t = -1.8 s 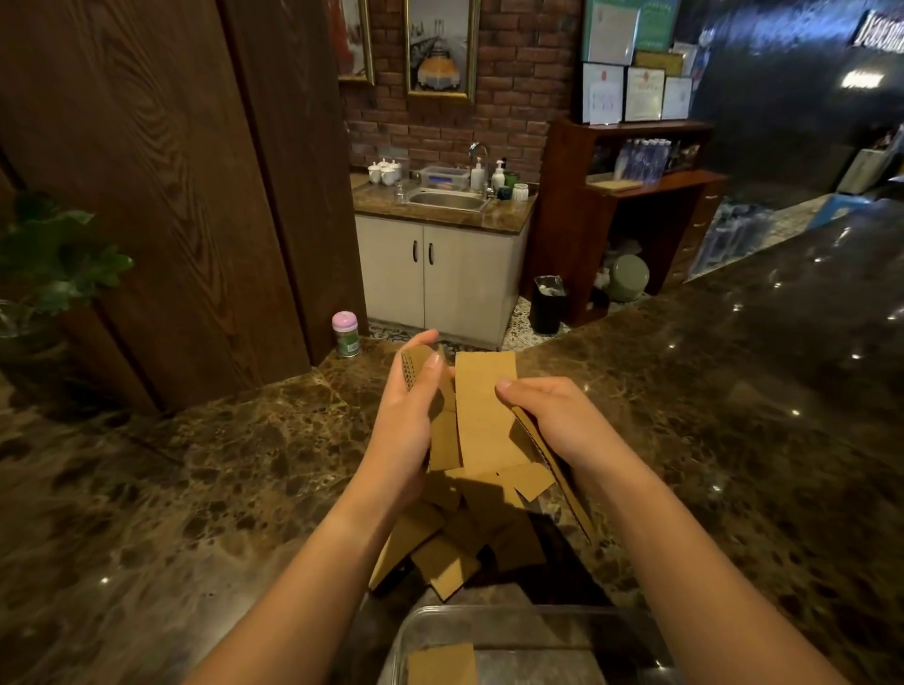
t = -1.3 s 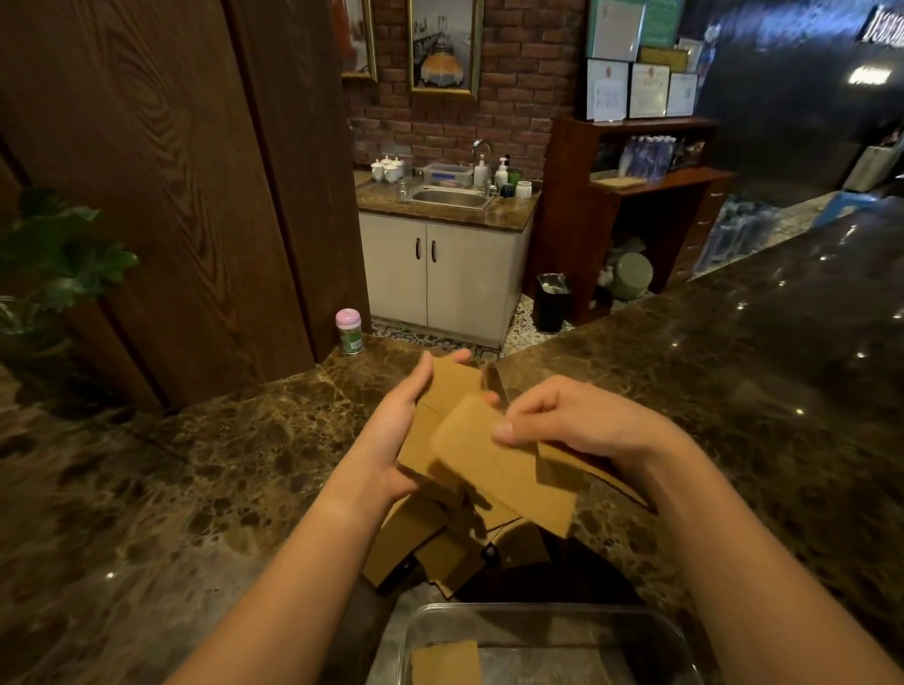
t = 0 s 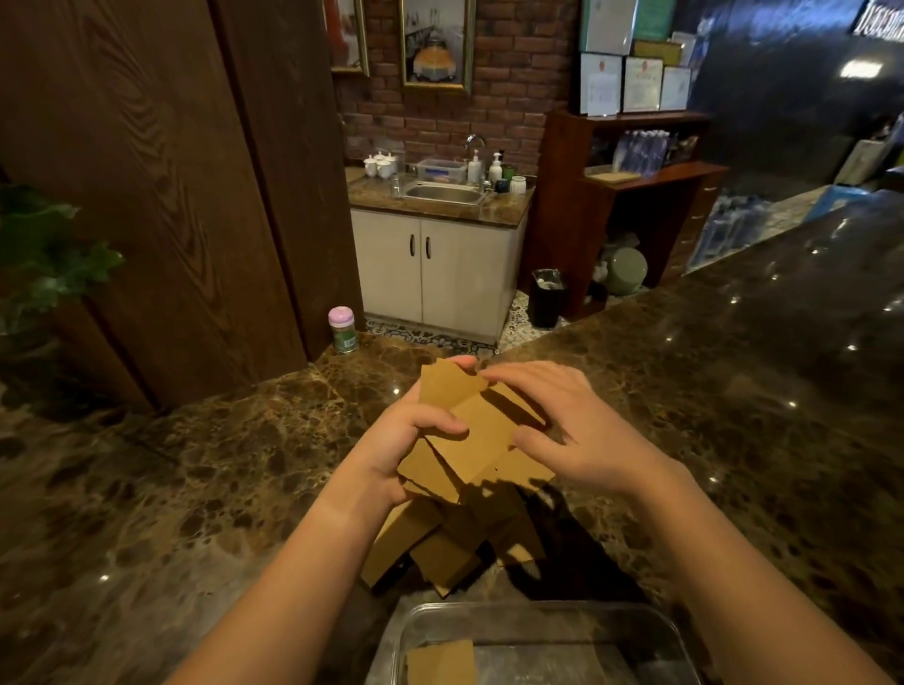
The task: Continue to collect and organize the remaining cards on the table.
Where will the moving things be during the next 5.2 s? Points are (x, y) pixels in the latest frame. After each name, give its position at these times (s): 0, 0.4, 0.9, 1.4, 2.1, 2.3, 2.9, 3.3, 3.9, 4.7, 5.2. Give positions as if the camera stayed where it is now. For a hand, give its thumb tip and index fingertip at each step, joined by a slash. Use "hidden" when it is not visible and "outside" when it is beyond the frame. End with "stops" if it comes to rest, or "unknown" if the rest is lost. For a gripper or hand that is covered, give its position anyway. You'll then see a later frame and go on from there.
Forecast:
stack of brown cardboard cards: (449, 431) (435, 438) (446, 429) (381, 445) (400, 477) (391, 485) (431, 410) (436, 399) (400, 365) (442, 412) (413, 422)
brown cardboard card: hidden hidden hidden (477, 478) (469, 463) (454, 452) (477, 391) (497, 393) (450, 344) (458, 419) hidden
left hand: (471, 429)/(484, 364) (442, 379)/(473, 384) (453, 404)/(464, 362) (389, 438)/(383, 388) (418, 452)/(419, 425) (407, 456)/(415, 435) (450, 393)/(440, 348) (453, 347)/(468, 335) (422, 356)/(392, 308) (439, 333)/(481, 347) (401, 370)/(417, 374)
right hand: (506, 424)/(479, 369) (508, 438)/(498, 446) (473, 448)/(430, 424) (458, 513)/(502, 461) (464, 461)/(467, 465) (453, 459)/(453, 457) (474, 388)/(464, 381) (471, 400)/(477, 387) (464, 390)/(475, 360) (457, 365)/(442, 338) (487, 367)/(493, 373)

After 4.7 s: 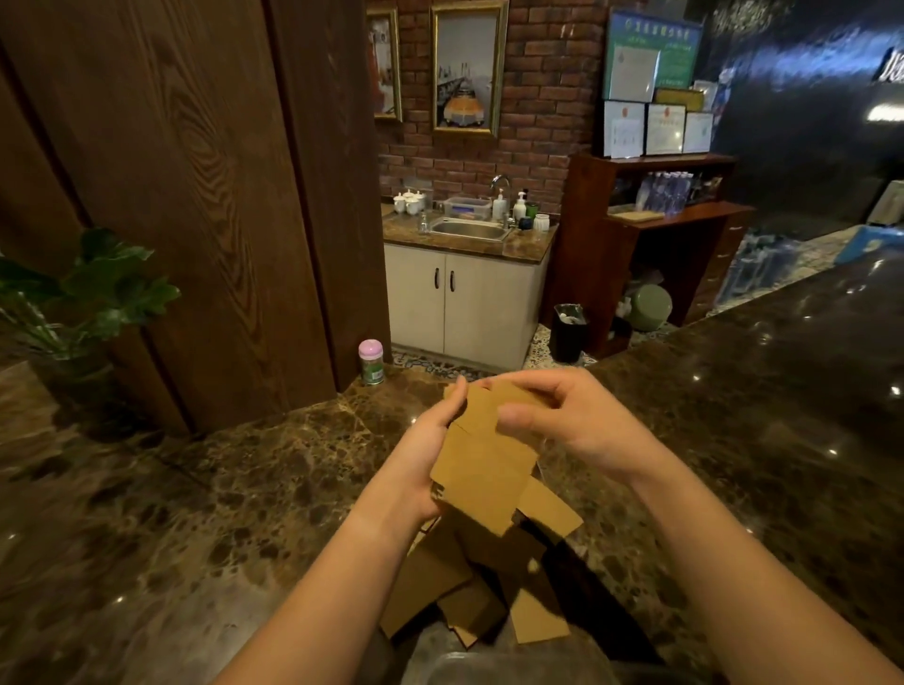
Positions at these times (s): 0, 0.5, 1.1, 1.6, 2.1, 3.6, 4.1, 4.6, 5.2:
stack of brown cardboard cards: (473, 452) (442, 460) (438, 477) (443, 464) (437, 460) (415, 471) (467, 452) (472, 448) (374, 451)
brown cardboard card: (547, 507) (547, 507) (537, 478) (490, 438) (483, 440) hidden hidden hidden hidden
few brown cardboard cards: hidden hidden hidden hidden hidden (525, 520) (530, 425) (529, 431) hidden
left hand: (472, 374)/(513, 388) (433, 408)/(448, 411) (440, 434)/(444, 421) (443, 412)/(461, 400) (439, 405)/(454, 388) (415, 444)/(414, 417) (473, 411)/(478, 379) (476, 426)/(486, 380) (341, 398)/(366, 393)
right hand: (492, 408)/(477, 380) (517, 407)/(522, 413) (531, 477)/(539, 481) (495, 432)/(491, 416) (487, 450)/(486, 437) (521, 505)/(514, 503) (540, 408)/(529, 393) (527, 395)/(508, 403) (453, 533)/(451, 498)

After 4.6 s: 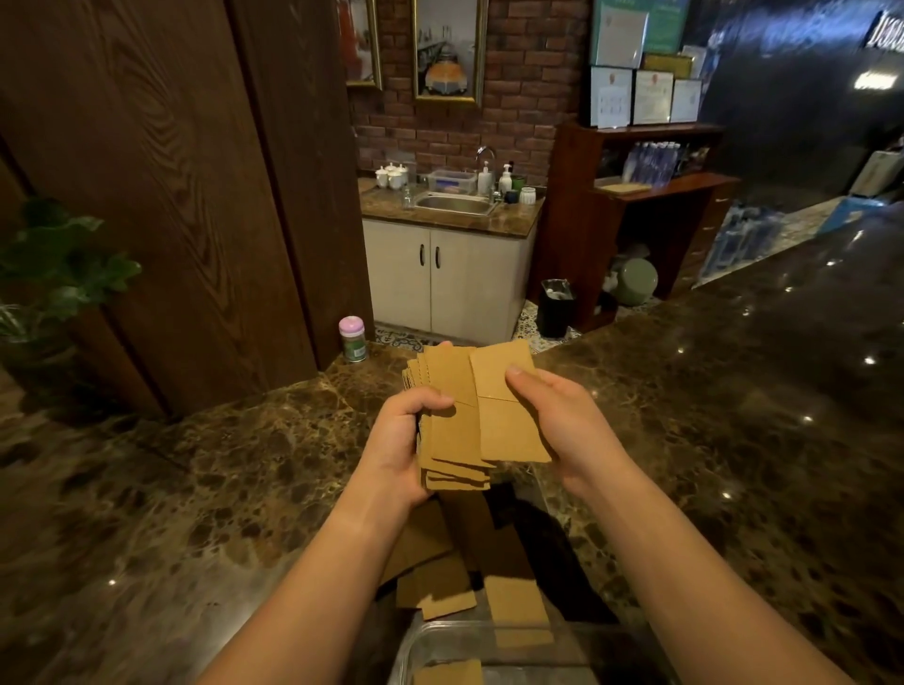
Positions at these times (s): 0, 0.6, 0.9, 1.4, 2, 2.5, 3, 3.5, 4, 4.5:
stack of brown cardboard cards: (451, 421) (352, 427) (347, 432) (386, 440) (454, 499) (451, 441) (442, 442) (466, 440) (478, 419) (510, 459)
few brown cardboard cards: hidden (411, 548) (421, 558) (486, 475) (506, 421) (521, 404) (517, 416) (484, 417) hidden hidden
left hand: (454, 398)/(465, 352) (315, 374)/(342, 368) (302, 376)/(337, 377) (358, 379)/(377, 378) (487, 436)/(499, 414) (455, 414)/(448, 367) (445, 404)/(446, 369) (461, 412)/(466, 367) (487, 410)/(458, 346) (493, 422)/(489, 416)
right hand: (507, 365)/(487, 375) (434, 506)/(433, 471) (404, 581)/(399, 513) (483, 447)/(488, 428) (499, 399)/(498, 378) (501, 403)/(497, 385) (509, 404)/(498, 395) (465, 403)/(464, 401) (490, 437)/(473, 428) (513, 490)/(514, 440)

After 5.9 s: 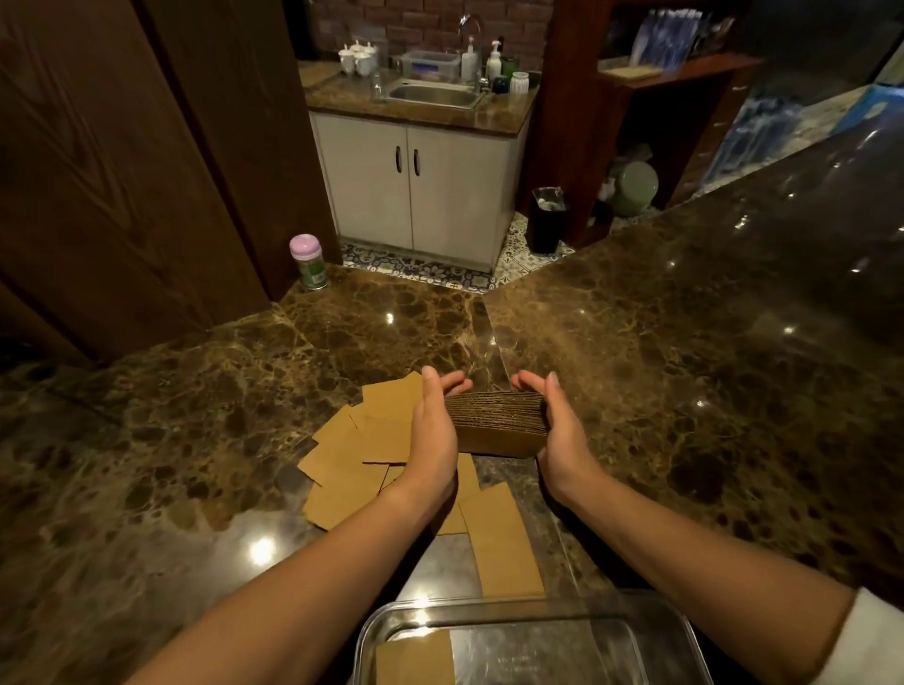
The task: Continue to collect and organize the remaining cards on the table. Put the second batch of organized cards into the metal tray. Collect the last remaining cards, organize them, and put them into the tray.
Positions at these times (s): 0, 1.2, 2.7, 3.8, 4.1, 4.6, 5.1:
stack of brown cardboard cards: (497, 421) (494, 427) outside outside stops
small stack of brown cardboard cards: hidden hidden (313, 566) (359, 486) (333, 481) (428, 400) (413, 368)
brown cardboard card: (459, 497) (459, 497) (459, 497) (441, 474) (465, 461) (513, 385) (537, 322)
brown cardboard card: (503, 542) (503, 542) (503, 542) (503, 542) (525, 525) (563, 529) (578, 492)
left hand: (426, 365)/(470, 374) (461, 377)/(435, 308) outside/(385, 612) (391, 487)/(356, 450) (331, 466)/(347, 455) (420, 354)/(442, 323) (397, 312)/(429, 282)
right hand: (547, 374)/(512, 375) (487, 465)/(528, 387) outside (427, 499)/(475, 461) (468, 469)/(484, 457) (528, 381)/(509, 374) (562, 316)/(540, 282)

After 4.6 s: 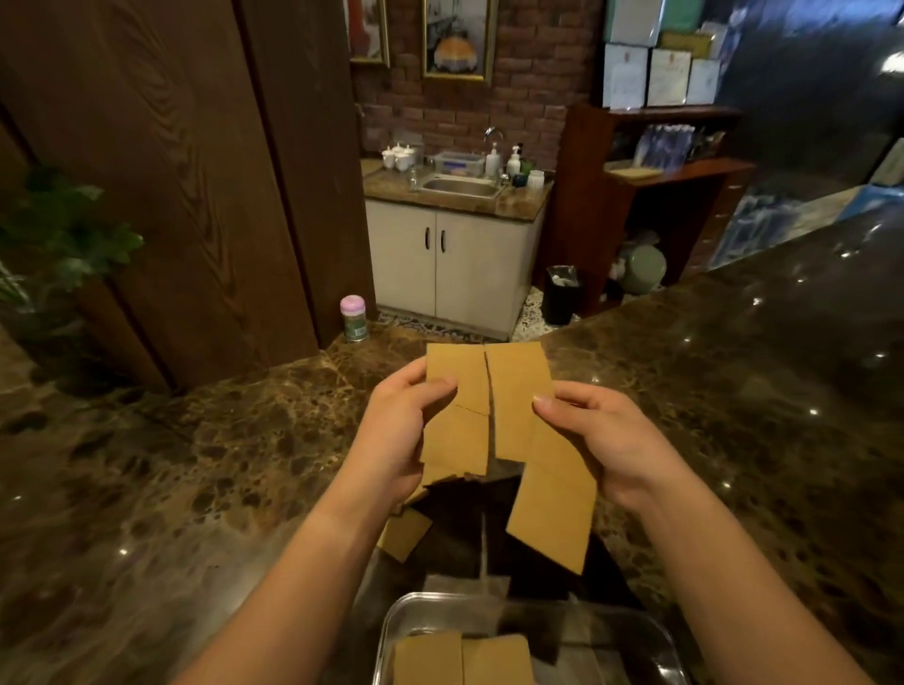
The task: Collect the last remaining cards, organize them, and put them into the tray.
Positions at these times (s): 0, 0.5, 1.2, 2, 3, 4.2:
small stack of brown cardboard cards: (456, 411) (446, 386) (458, 390) (345, 465) (358, 468) (292, 468)
brown cardboard card: (520, 401) (532, 342) hidden hidden hidden hidden
brown cardboard card: (555, 506) (556, 437) (581, 432) hidden hidden hidden
brown cardboard card: (426, 447) (426, 447) (426, 447) (426, 447) (467, 429) hidden
left hand: (451, 378)/(469, 356) (437, 345)/(460, 325) (461, 379)/(473, 323) (351, 461)/(353, 404) (358, 443)/(355, 414) (297, 439)/(296, 411)
right hand: (531, 401)/(517, 395) (551, 342)/(534, 318) (569, 336)/(582, 303) (469, 403)/(469, 389) (449, 451)/(454, 425) (418, 406)/(434, 394)

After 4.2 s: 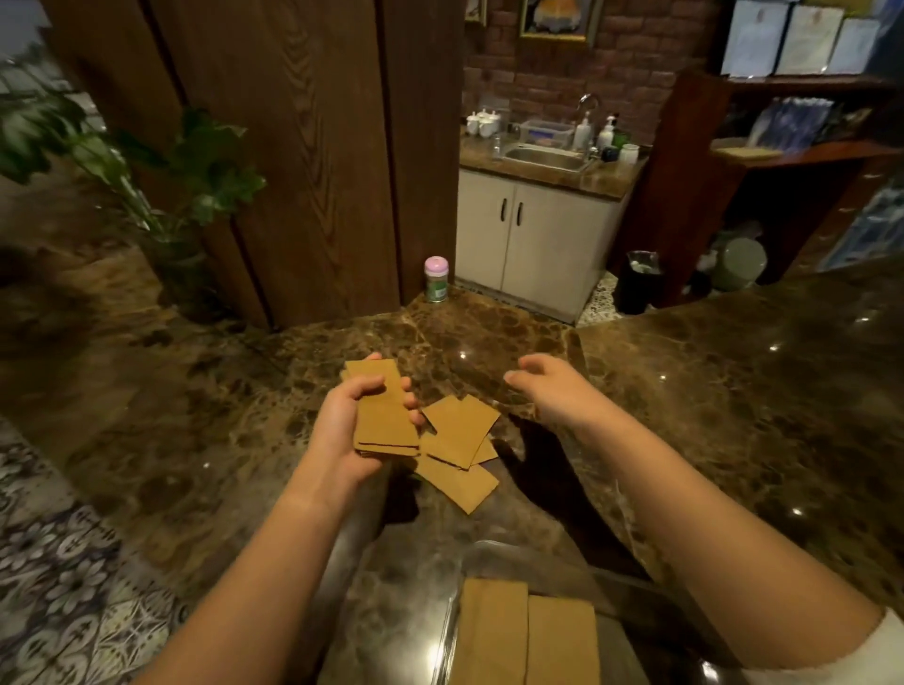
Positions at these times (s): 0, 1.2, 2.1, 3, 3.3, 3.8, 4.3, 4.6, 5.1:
small stack of brown cardboard cards: (381, 408) (427, 396) (523, 370) (517, 375) (514, 375) (522, 385) (497, 380) (359, 397) (375, 414)
brown cardboard card: (459, 480) (459, 480) (459, 480) (459, 480) (459, 480) (459, 480) (459, 480) (459, 480) (464, 408)
brown cardboard card: (465, 431) (498, 353) (582, 366) (617, 325) (635, 322) (573, 380) hidden hidden hidden
left hand: (390, 382)/(388, 356) (434, 352)/(438, 334) (585, 359)/(551, 290) (520, 329)/(522, 293) (499, 296)/(526, 300) (560, 339)/(566, 312) (503, 327)/(501, 321) (352, 364)/(336, 346) (369, 372)/(358, 356)
right hand: (504, 368)/(517, 360) (511, 372)/(513, 353) (626, 351)/(598, 329) (623, 341)/(635, 311) (629, 341)/(638, 307) (586, 382)/(569, 367) (490, 436)/(474, 381) (440, 448)/(463, 411) (452, 405)/(444, 397)

